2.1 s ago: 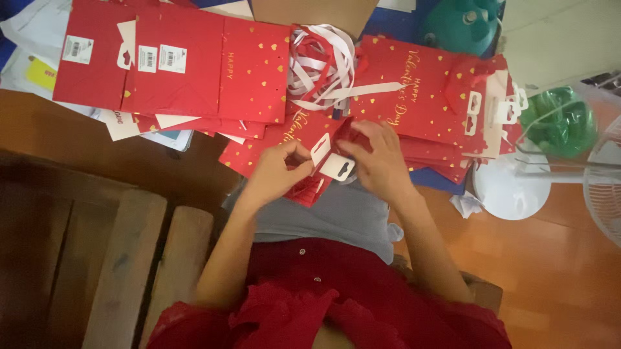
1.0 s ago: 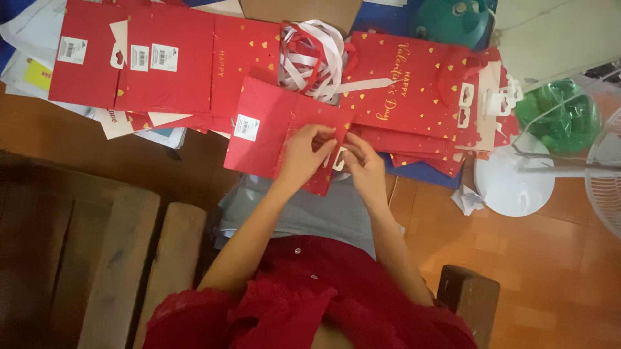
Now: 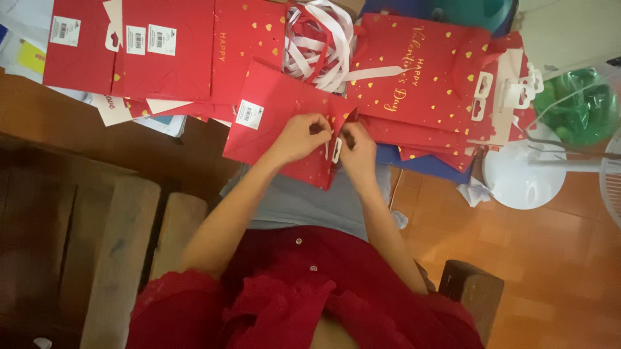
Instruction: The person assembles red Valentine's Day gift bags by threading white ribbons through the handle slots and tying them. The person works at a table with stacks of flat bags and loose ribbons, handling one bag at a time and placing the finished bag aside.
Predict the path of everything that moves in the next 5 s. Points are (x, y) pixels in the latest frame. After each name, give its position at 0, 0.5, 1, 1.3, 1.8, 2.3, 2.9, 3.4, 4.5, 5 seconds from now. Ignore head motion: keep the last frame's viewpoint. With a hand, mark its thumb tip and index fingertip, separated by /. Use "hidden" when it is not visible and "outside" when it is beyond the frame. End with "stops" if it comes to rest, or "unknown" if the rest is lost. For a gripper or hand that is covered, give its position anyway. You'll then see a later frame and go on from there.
red Valentine's gift bag: (288, 125) (281, 122) (286, 125) (283, 126) (281, 135) (273, 129) stops
white ribbon handle: (327, 145) (320, 135) (311, 134) (311, 134) (307, 132) (301, 137) (300, 131) (305, 127) (305, 126) (304, 155)
left hand: (328, 133)/(327, 132) (313, 131)/(313, 131) (301, 134)/(301, 134) (314, 137)/(311, 127) (293, 125)/(293, 127) (297, 139)/(295, 138) (309, 135)/(306, 123) (306, 125)/(305, 122) (301, 121)/(296, 121) (311, 128)/(308, 124)
right hand: (338, 134)/(341, 128) (327, 138)/(334, 150) (326, 135)/(325, 134) (328, 135)/(327, 137) (327, 156)/(330, 151) (321, 133)/(318, 126) (325, 133)/(321, 130) (325, 133)/(319, 131) (323, 127)/(317, 125) (326, 128)/(321, 125)

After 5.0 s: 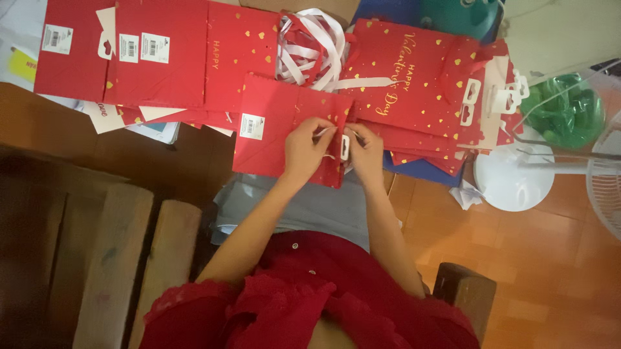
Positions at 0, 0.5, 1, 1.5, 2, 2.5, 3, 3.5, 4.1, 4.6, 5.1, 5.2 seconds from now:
white ribbon handle: (324, 155) (321, 161) (319, 168) (317, 170) (313, 170) (311, 167) (308, 168) (294, 114) (297, 115) stops
left hand: (331, 128)/(328, 125) (335, 126)/(334, 120) (333, 130)/(333, 126) (331, 131)/(333, 126) (334, 128)/(332, 122) (331, 123)/(332, 115) (323, 114)/(331, 107) (332, 151)/(327, 139) (328, 156)/(321, 153) (331, 153)/(321, 151) stops
right hand: (345, 128)/(339, 125) (344, 129)/(340, 126) (345, 131)/(344, 127) (342, 128)/(344, 123) (346, 121)/(345, 118) (342, 120)/(339, 118) (342, 117)/(342, 114) (342, 120)/(343, 112) (338, 158)/(341, 145) (334, 154)/(337, 145) (346, 145)/(352, 144) (347, 143)/(353, 138)

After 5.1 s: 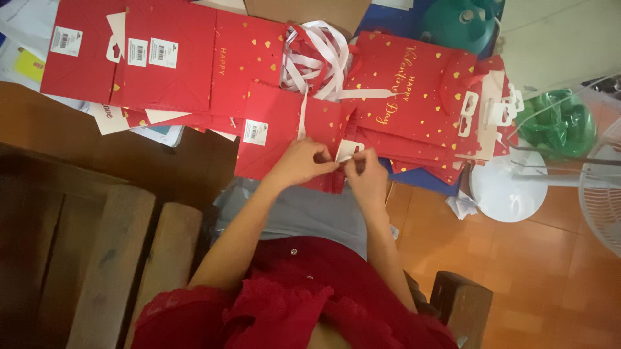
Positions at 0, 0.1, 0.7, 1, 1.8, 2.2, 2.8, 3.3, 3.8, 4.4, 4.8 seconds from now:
white ribbon handle: (302, 131) (303, 130) (304, 129) (305, 129) (303, 127) (303, 134) (304, 122) (356, 156) (358, 153) (383, 144) (365, 135)
left hand: (336, 166)/(325, 164) (336, 166)/(325, 164) (336, 164)/(325, 161) (337, 164)/(327, 160) (339, 163)/(330, 158) (341, 165)/(330, 161) (344, 162)/(330, 158) (350, 163)/(331, 159) (348, 159)/(333, 157) (346, 153)/(329, 159) (346, 156)/(331, 151)
right hand: (349, 160)/(355, 158) (350, 157)/(356, 152) (345, 158)/(350, 154) (344, 163)/(354, 143) (343, 164)/(347, 152) (355, 155)/(356, 154) (346, 164)/(350, 151) (364, 148)/(366, 146) (359, 152)/(358, 145) (389, 145)/(393, 133) (351, 149)/(352, 138)

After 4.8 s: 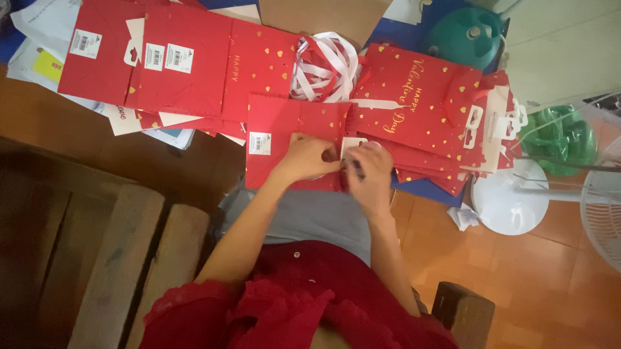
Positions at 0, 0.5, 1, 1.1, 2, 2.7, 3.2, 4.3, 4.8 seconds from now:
white ribbon handle: (364, 147) (340, 162) (338, 162) (340, 163) (338, 162) (340, 166) (343, 168) (376, 57) (370, 59)
left hand: (345, 168)/(330, 162) (336, 165)/(326, 160) (334, 166)/(326, 160) (335, 166)/(326, 160) (332, 166)/(331, 160) (330, 168)/(328, 166) (339, 171)/(326, 166) (331, 161)/(329, 153) (338, 161)/(343, 143)
right hand: (349, 161)/(350, 150) (345, 162)/(348, 158) (338, 164)/(343, 161) (342, 162)/(345, 160) (342, 165)/(346, 159) (346, 164)/(343, 162) (351, 166)/(345, 161) (373, 121)/(376, 98) (353, 158)/(359, 155)

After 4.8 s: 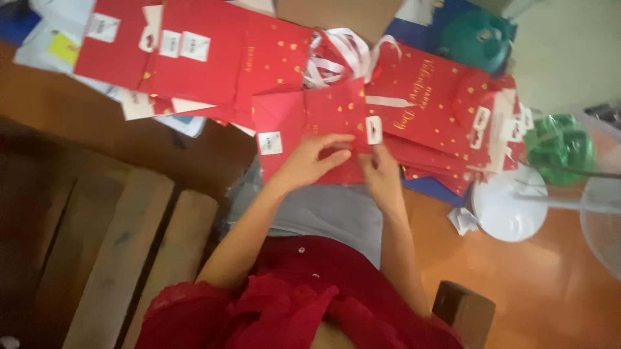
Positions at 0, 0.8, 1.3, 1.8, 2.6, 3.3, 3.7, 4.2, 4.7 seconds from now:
red Valentine's gift bag: (310, 134) (241, 65) stops
red Valentine's gift bag: (426, 99) (426, 99) (420, 105) (407, 126) (373, 155) (359, 142) (302, 147) (300, 151) (300, 152)
red ribbon handle: (460, 100) (460, 100) (460, 100) (452, 129) (418, 155) (402, 148) (354, 128) (339, 135) (332, 154)
red Valentine's gift bag: hidden hidden hidden (418, 155) (385, 170) (357, 183) (371, 168) stops
loose white ribbon: (382, 101) (382, 101) (382, 101) (368, 113) (358, 94) stops
left hand: (349, 155)/(353, 138) (335, 148)/(339, 139) (416, 151)/(428, 123) (399, 167)/(402, 161) (352, 107)/(355, 91) (350, 134)/(351, 129) (346, 138)/(346, 130) (340, 148)/(335, 121) (337, 148)/(333, 158)
right hand: (362, 154)/(367, 152) (347, 127)/(350, 107) (422, 154)/(449, 137) (445, 166)/(472, 148) (408, 194)/(430, 168) (391, 194)/(412, 174) (351, 171)/(363, 141) (362, 166)/(376, 145) (360, 156)/(368, 133)

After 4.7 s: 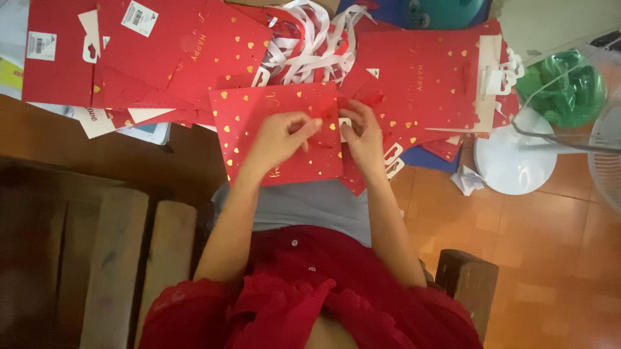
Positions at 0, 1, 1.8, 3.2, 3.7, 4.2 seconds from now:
red ribbon handle: (310, 131) (309, 143) (309, 141) (290, 149) (280, 111) (279, 110)
left hand: (316, 123)/(315, 134) (314, 118)/(311, 115) (318, 118)/(317, 113) (290, 108)/(286, 87) (321, 149)/(315, 144) (328, 157)/(314, 147)
right hand: (345, 128)/(351, 102) (338, 114)/(336, 93) (328, 120)/(325, 110) (334, 110)/(329, 113) (340, 129)/(334, 123) (331, 153)/(331, 148)

